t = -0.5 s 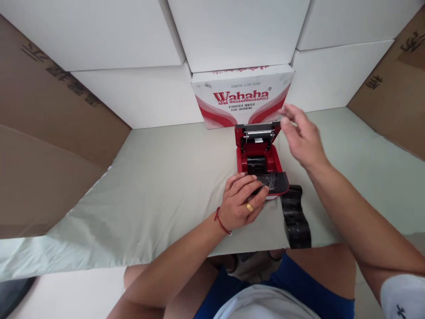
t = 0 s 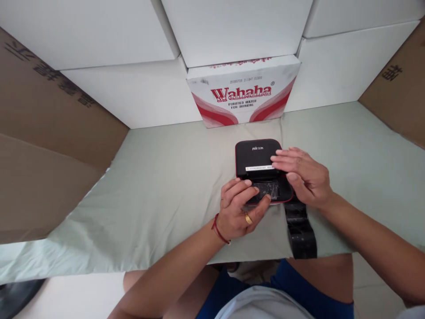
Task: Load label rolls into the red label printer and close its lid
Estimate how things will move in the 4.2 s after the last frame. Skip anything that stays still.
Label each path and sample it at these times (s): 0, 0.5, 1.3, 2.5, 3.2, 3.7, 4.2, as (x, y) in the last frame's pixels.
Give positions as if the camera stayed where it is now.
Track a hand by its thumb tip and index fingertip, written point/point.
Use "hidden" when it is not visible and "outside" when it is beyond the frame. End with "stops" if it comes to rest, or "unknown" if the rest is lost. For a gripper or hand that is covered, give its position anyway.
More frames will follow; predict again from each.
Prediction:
red and black label printer lid: (259, 158) (259, 158) (260, 134) stops
black label roll: hidden hidden hidden (252, 166) (254, 160) (330, 183) (329, 189)
left hand: (262, 202)/(270, 201) (231, 184)/(232, 160) (239, 182)/(224, 147) (241, 173)/(243, 154) (241, 172)/(241, 155) (238, 167)/(237, 154) (237, 166)/(237, 157)
right hand: (286, 174)/(270, 167) (288, 175)/(271, 172) (278, 210)/(268, 198) (261, 165)/(258, 165) (258, 158)/(256, 150) (330, 168)/(322, 160) (297, 198)/(289, 190)

